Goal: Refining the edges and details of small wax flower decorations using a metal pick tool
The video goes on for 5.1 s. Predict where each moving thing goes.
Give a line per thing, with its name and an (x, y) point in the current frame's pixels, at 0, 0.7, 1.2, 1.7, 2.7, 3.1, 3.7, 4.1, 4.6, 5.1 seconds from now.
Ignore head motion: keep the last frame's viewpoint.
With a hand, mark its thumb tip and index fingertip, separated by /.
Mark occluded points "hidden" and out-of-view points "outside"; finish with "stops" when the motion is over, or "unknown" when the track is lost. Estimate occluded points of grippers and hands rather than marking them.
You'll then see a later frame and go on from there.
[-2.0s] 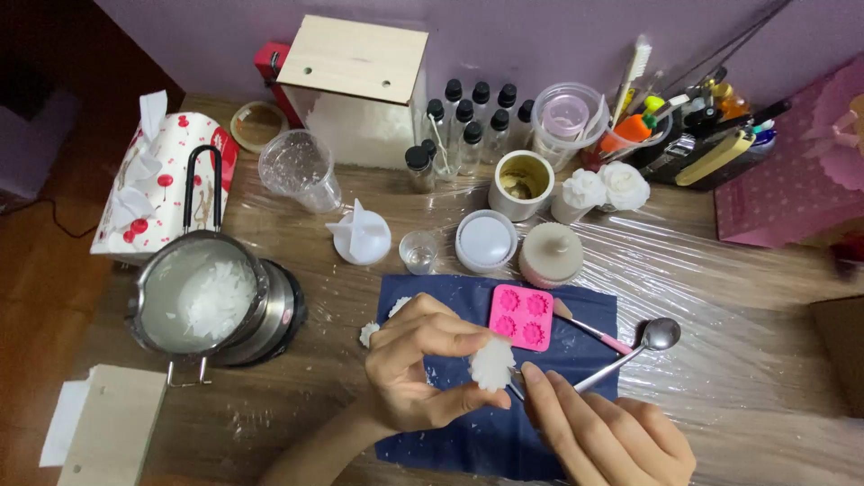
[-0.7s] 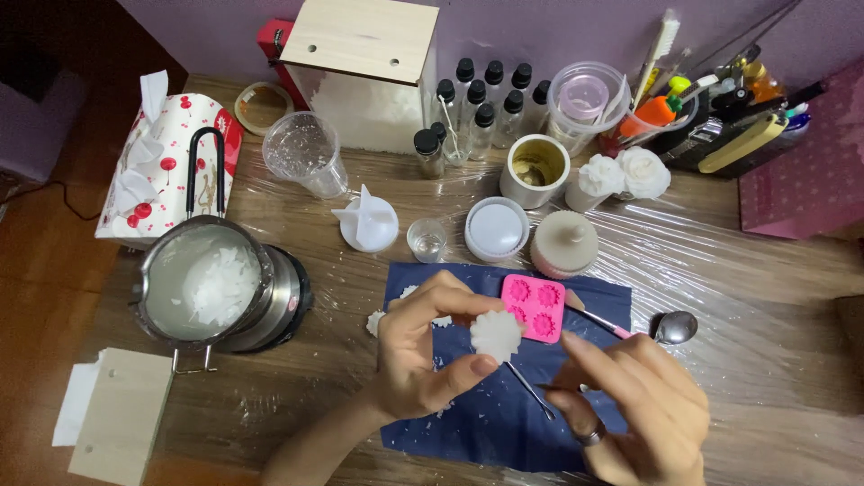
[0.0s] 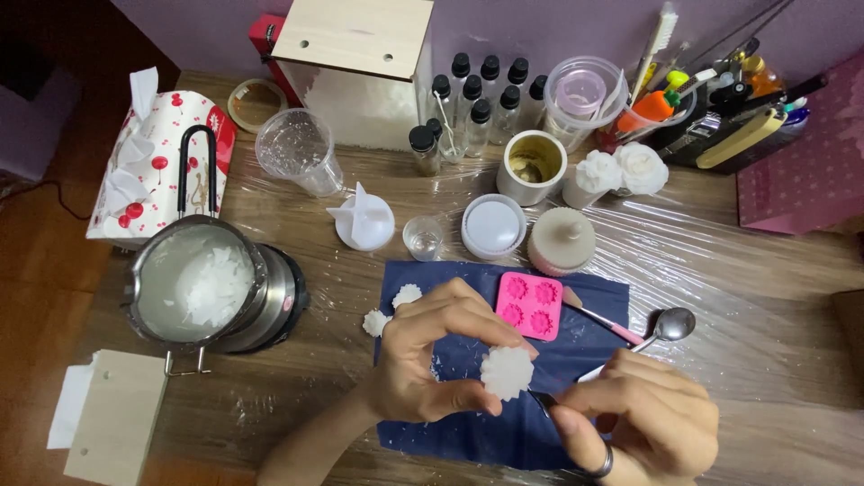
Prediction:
white wax flower: (506, 371) (504, 371) (506, 377) (516, 388) (489, 372) (485, 367) (492, 378) (502, 367) stops
small flat metal blade: (543, 400) (538, 390) (536, 384) (536, 386) (520, 388) (517, 385) (516, 381) (526, 374) (566, 377) (544, 383)
left hand: (502, 406)/(513, 344) (493, 410)/(505, 343) (497, 416)/(504, 351) (510, 428)/(519, 363) (479, 414)/(488, 343) (477, 409)/(482, 343) (500, 422)/(488, 359) (513, 408)/(494, 346) (501, 396)/(500, 337) (481, 400)/(505, 339)
right hand: (555, 410)/(563, 409) (549, 400)/(561, 410) (545, 400)/(553, 399) (543, 403)/(548, 398) (532, 389)/(537, 381) (536, 392)/(533, 377) (551, 395)/(532, 375) (552, 382)/(541, 366) (563, 390)/(568, 369) (553, 392)/(555, 388)

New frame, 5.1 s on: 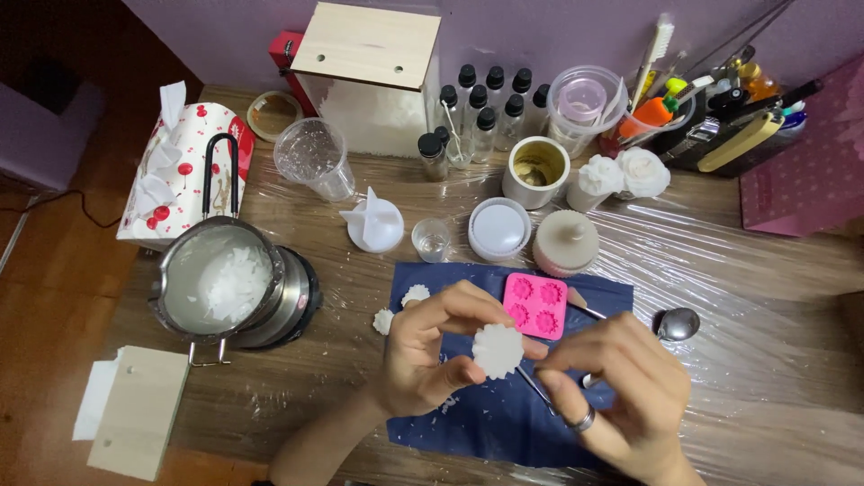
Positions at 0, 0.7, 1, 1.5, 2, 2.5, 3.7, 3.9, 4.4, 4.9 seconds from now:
white wax flower: (497, 350) (509, 358) (515, 363) (519, 365) (512, 361) (508, 360) (512, 374) (513, 375) (513, 369) (499, 368)
small flat metal blade: (539, 366) hidden hidden hidden (545, 375) (535, 383) (537, 384) (537, 383) (560, 380) (558, 380)
left hand: (476, 374)/(502, 324) (488, 383)/(516, 333) (501, 396)/(521, 336) (516, 399)/(522, 340) (500, 386)/(520, 340) (486, 377)/(526, 339) (504, 406)/(516, 353) (505, 408)/(520, 352) (505, 395)/(522, 349) (493, 405)/(495, 343)
right hand: (546, 373)/(549, 371) (549, 373)/(555, 375) (557, 356)/(565, 365) (551, 350)/(563, 354) (548, 385)/(549, 380) (544, 394)/(544, 391) (545, 393)/(543, 381) (544, 393)/(542, 380) (569, 383)/(570, 375) (548, 389)/(550, 379)

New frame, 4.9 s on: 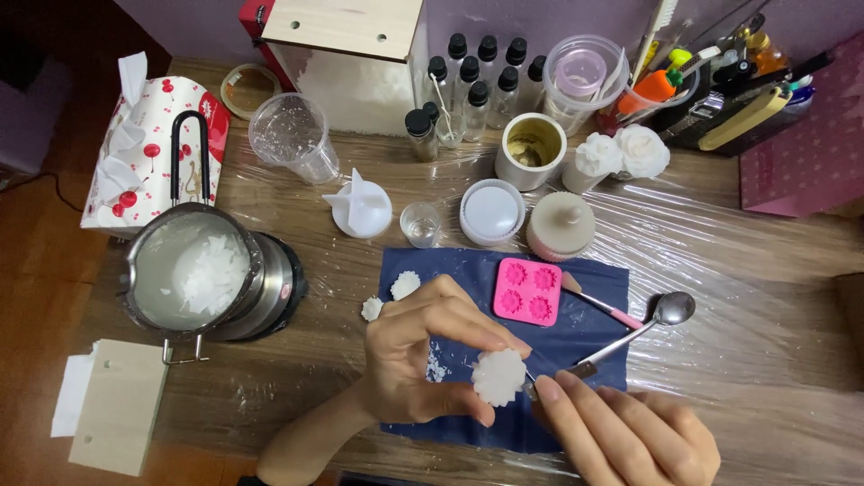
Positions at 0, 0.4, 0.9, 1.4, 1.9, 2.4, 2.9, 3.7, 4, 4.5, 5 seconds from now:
white wax flower: (498, 377) (502, 383) (508, 381) (515, 381) (484, 347) hidden hidden (483, 324) (482, 330) (486, 333) (489, 339)
small flat metal blade: (559, 379) (561, 382) (561, 380) (565, 372) (554, 358) (526, 345) (519, 362) (519, 331) (516, 347) (513, 355) (514, 361)
left hand: (493, 419)/(493, 348) (496, 422)/(501, 352) (500, 421)/(509, 354) (523, 425)/(507, 362) (474, 360)/(468, 283) (490, 349)/(530, 341) (503, 349)/(503, 343) (498, 344)/(491, 298) (494, 349)/(484, 325) (492, 353)/(484, 313) (498, 355)/(479, 320)
right hand: (548, 389)/(550, 380) (549, 389)/(556, 381) (557, 389)/(552, 378) (572, 380)/(555, 370) (593, 406)/(563, 347) (536, 358)/(557, 343) (542, 373)/(530, 335) (523, 335)/(523, 344) (516, 345)/(516, 352) (515, 356)/(520, 359) (518, 363)/(522, 366)

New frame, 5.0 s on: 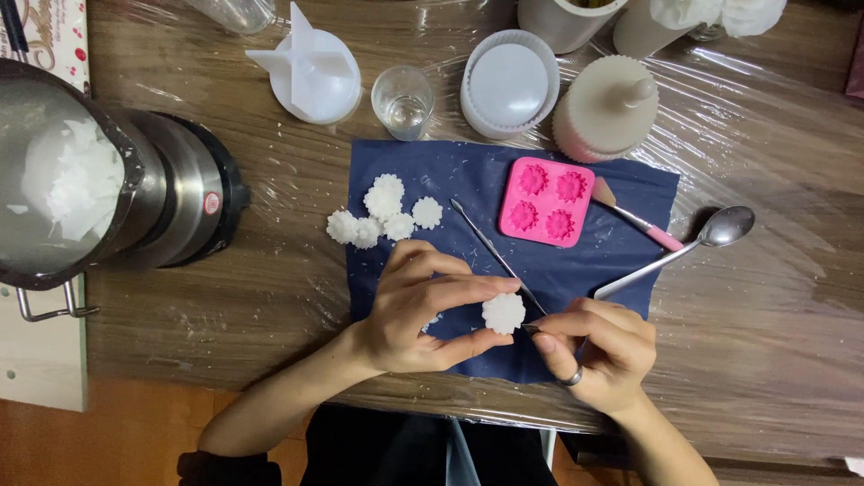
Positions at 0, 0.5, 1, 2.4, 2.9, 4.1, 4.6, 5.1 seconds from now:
left hand: (514, 330)/(493, 288) (514, 331)/(485, 301) (513, 329)/(487, 309) (511, 343)/(491, 313) (510, 338)/(493, 315) (507, 339)/(495, 313) stops

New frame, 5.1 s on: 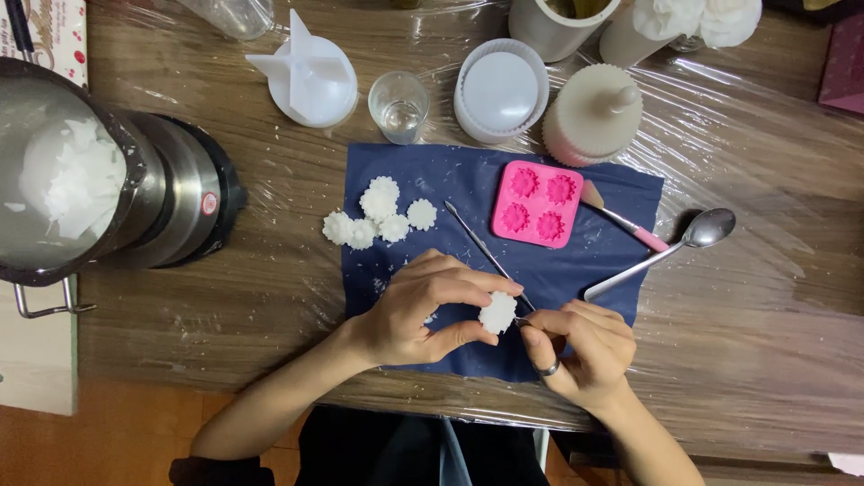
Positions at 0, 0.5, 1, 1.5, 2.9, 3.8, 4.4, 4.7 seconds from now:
white wax flower: (497, 312) (500, 313) (506, 318) (498, 311) (503, 322) (502, 304) (499, 292) (488, 286)
small flat metal blade: (521, 321) (522, 322) (521, 328) (523, 321) (523, 326) (540, 342) (511, 316) (513, 309)
left hand: (501, 338)/(485, 304) (502, 334)/(488, 307) (503, 332)/(496, 313) (500, 335)/(485, 303) (496, 342)/(506, 307) (500, 323)/(502, 290) (505, 331)/(511, 310) (500, 302)/(492, 311)
right hand: (529, 328)/(534, 329) (530, 329)/(534, 331) (528, 329)/(529, 335) (531, 327)/(533, 330) (527, 330)/(528, 339) (540, 316)/(539, 329) (517, 319)/(523, 331) (518, 314)/(524, 329)

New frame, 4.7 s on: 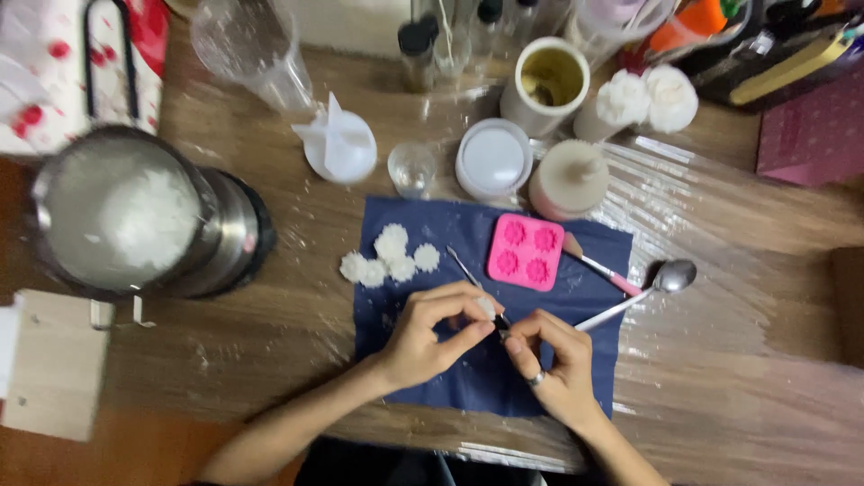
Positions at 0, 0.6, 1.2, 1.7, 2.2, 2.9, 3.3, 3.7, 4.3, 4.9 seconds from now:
white wax flower: (483, 309) (482, 317) (475, 304) (468, 297) (476, 308) (480, 313) (480, 311) (479, 305) (476, 310) (480, 301)
small flat metal blade: (505, 333) (505, 320) (506, 325) (502, 342) (504, 349) (505, 354) (508, 349) (517, 326) (508, 311) (523, 328)
left hand: (494, 323)/(487, 331) (498, 322)/(476, 342) (486, 310)/(479, 287) (481, 311)/(480, 285) (484, 314)/(492, 296) (490, 321)/(497, 302) (486, 314)/(501, 296) (491, 325)/(498, 287) (479, 301)/(488, 298) (494, 324)/(486, 283)
right hand: (509, 337)/(515, 352) (511, 320)/(509, 331) (509, 314)/(508, 325) (499, 318)/(501, 331) (501, 321)/(501, 336) (503, 323)/(500, 337) (510, 320)/(509, 333) (519, 310)/(519, 313) (511, 304)/(513, 306) (532, 317)/(530, 316)

